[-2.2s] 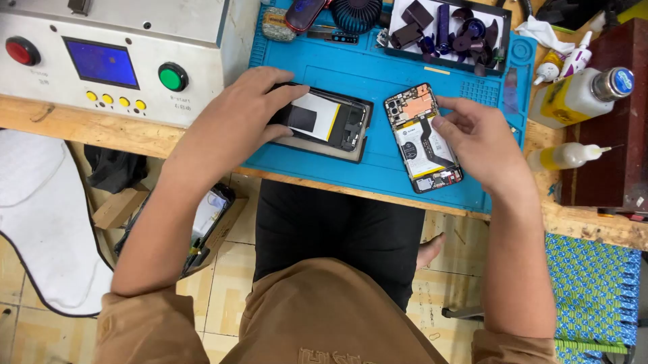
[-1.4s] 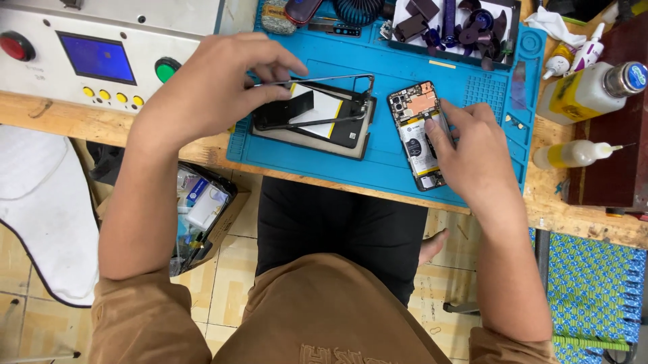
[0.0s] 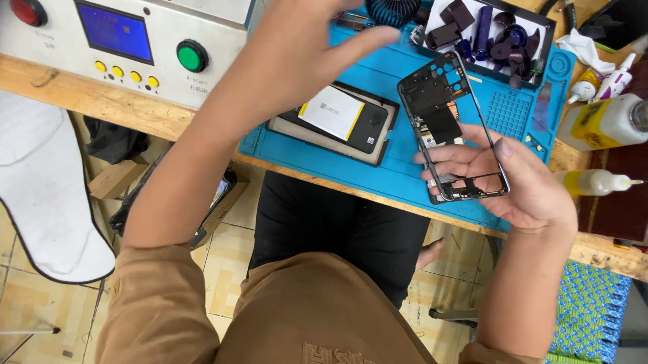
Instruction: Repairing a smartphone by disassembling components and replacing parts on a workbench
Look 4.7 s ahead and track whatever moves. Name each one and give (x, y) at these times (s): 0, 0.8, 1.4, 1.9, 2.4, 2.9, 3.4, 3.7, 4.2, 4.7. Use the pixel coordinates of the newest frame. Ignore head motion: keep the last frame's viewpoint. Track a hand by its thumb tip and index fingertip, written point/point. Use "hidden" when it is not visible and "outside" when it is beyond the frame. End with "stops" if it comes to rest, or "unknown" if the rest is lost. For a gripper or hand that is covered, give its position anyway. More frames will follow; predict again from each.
black phone midframe: (453, 128) (473, 170) (480, 184) (498, 185) (504, 192) (522, 204) (499, 151) (476, 145) (469, 148) (369, 292)
opened OPPO smartphone: (437, 147) (437, 147) (437, 147) (437, 147) (437, 147) (472, 145) (490, 146) (481, 148) (475, 151) (370, 294)
right hand: (501, 143)/(458, 129) (547, 160)/(443, 150) (528, 206)/(457, 171) (503, 202)/(479, 168) (516, 214)/(485, 170) (538, 234)/(491, 175) (460, 182)/(531, 147) (439, 177)/(505, 139) (449, 180)/(501, 139) (398, 272)/(392, 271)

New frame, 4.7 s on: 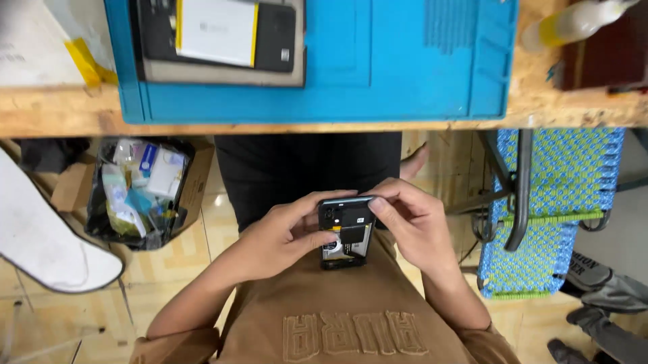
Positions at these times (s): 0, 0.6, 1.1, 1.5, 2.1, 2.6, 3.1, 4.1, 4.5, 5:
black phone midframe: (345, 231) (331, 264) (331, 251) (377, 168) (398, 77) (412, 78) (408, 80) (411, 89) (419, 91) (428, 92)
opened OPPO smartphone: (345, 234) (327, 264) (331, 249) (408, 172) (434, 13) (444, 13) (440, 19) (436, 41) (420, 69) (443, 50)
left hand: (336, 235)/(353, 189) (309, 253)/(323, 240) (307, 244)/(320, 232) (359, 172)/(368, 151) (352, 73)/(361, 59) (394, 80)/(398, 63) (398, 96)/(404, 56) (404, 104)/(409, 72) (402, 113)/(405, 89) (404, 90)/(410, 72)
right hand: (373, 199)/(367, 200) (353, 246)/(349, 245) (349, 244)/(342, 243) (385, 189)/(387, 152) (436, 90)/(433, 64) (434, 84)/(430, 62) (437, 84)/(430, 65) (446, 102)/(436, 80) (441, 110)/(429, 95) (465, 112)/(460, 90)

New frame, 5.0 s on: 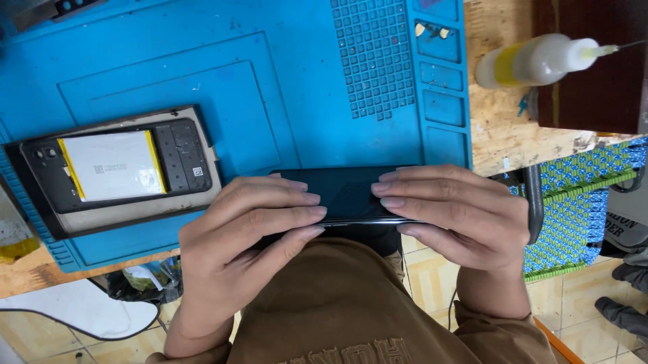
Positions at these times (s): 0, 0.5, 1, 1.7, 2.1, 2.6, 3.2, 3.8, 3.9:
black phone midframe: (349, 222) (392, 213) (357, 299) (333, 343) (283, 269) (293, 262) (322, 251) (358, 240) (362, 239)
opened OPPO smartphone: (346, 196) (387, 203) (357, 291) (332, 328) (282, 265) (285, 246) (308, 236) (329, 227) (330, 225)
left hand: (320, 231)/(320, 215) (363, 222)/(380, 210) (350, 308)/(322, 277) (307, 341)/(304, 336) (253, 259)/(237, 262) (276, 260)/(272, 257) (310, 259)/(305, 253) (353, 259)/(346, 236) (349, 244)/(350, 232)
right hand: (398, 230)/(389, 204) (405, 233)/(407, 182) (386, 330)/(363, 295) (400, 360)/(359, 322) (348, 259)/(308, 247) (328, 254)/(308, 248) (341, 256)/(327, 228) (383, 237)/(367, 220) (380, 236)/(368, 222)

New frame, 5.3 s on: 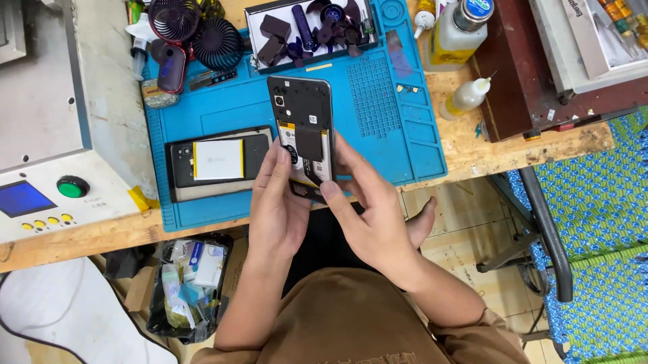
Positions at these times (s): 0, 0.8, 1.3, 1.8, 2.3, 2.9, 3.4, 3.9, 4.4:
opened OPPO smartphone: (303, 140) (333, 139) (352, 149) (351, 156) (374, 162) (365, 159) (370, 156) (374, 149) (328, 88)
left hand: (285, 154)/(288, 134) (345, 195)/(329, 165) (350, 221)/(330, 206) (340, 214)/(325, 216) (360, 233)/(345, 239) (368, 230)/(348, 236) (372, 232)/(356, 230) (373, 240)/(361, 238) (199, 83)/(180, 22)
right hand: (325, 184)/(334, 132) (346, 156)/(315, 130) (394, 139)/(332, 108) (382, 150)/(337, 110) (416, 179)/(355, 110) (396, 182)/(334, 108) (402, 165)/(332, 112) (406, 147)/(326, 117) (355, 59)/(285, 75)

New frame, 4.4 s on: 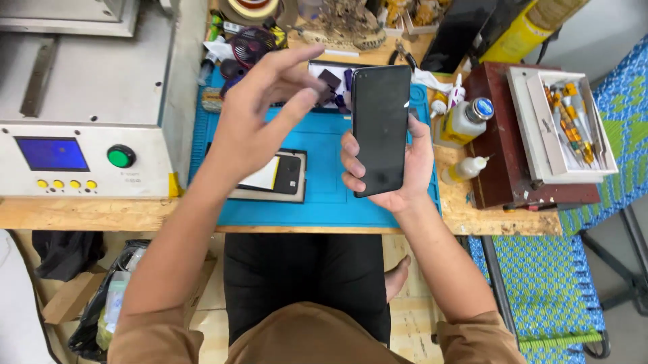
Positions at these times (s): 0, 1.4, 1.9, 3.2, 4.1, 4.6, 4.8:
opened OPPO smartphone: (382, 130) (369, 122) (367, 126) (354, 142) (353, 151) (355, 142) (364, 117)
left hand: (311, 99)/(319, 58) (340, 131)/(349, 67) (336, 126)/(347, 70) (331, 107)/(321, 76) (326, 124)/(325, 112) (318, 104)/(323, 81) (306, 75)/(308, 30)
right hand: (408, 116)/(352, 113) (399, 116)/(343, 138) (397, 116)/(339, 124) (354, 125)/(323, 148) (365, 131)/(327, 162) (374, 123)/(343, 148) (394, 106)/(339, 119)

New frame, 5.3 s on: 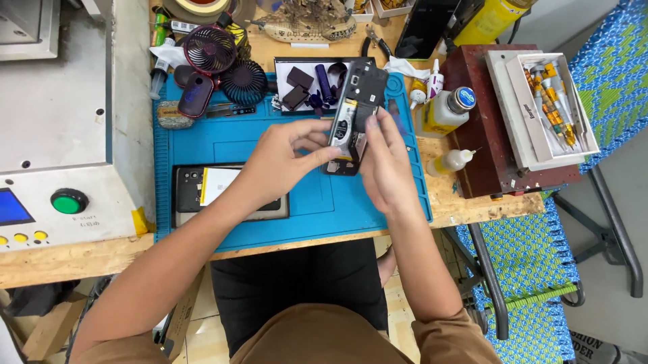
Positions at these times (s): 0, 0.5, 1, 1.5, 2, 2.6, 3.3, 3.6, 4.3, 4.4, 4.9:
black phone midframe: (355, 114) (361, 124) (375, 133) (374, 126) (372, 118) (366, 117) (359, 156) (337, 174) (328, 174) stops
opened OPPO smartphone: (355, 116) (361, 126) (375, 133) (376, 135) (371, 123) (366, 118) (358, 158) (337, 175) (329, 176) stops
black tray with back cover and battery: (229, 192) (229, 192) (229, 192) (229, 192) (229, 192) (229, 192) (229, 192) (228, 196) (243, 197) (240, 196) (244, 191)
left hand: (336, 149)/(336, 123) (330, 143)/(338, 137) (355, 192)/(354, 146) (362, 215)/(358, 155) (337, 157)/(346, 137) (324, 142)/(333, 125) (301, 163)/(299, 125) (259, 229)/(259, 213) (252, 240)/(253, 231) (239, 240)/(235, 230) (232, 240)/(229, 236)
right hand: (370, 119)/(362, 101) (377, 135)/(369, 109) (399, 143)/(385, 111) (371, 154)/(349, 99) (363, 136)/(374, 112) (375, 160)/(376, 122) (375, 165)/(365, 146) (352, 173)/(347, 160) (264, 208)/(267, 185) (251, 216)/(258, 188) (249, 215)/(253, 178)

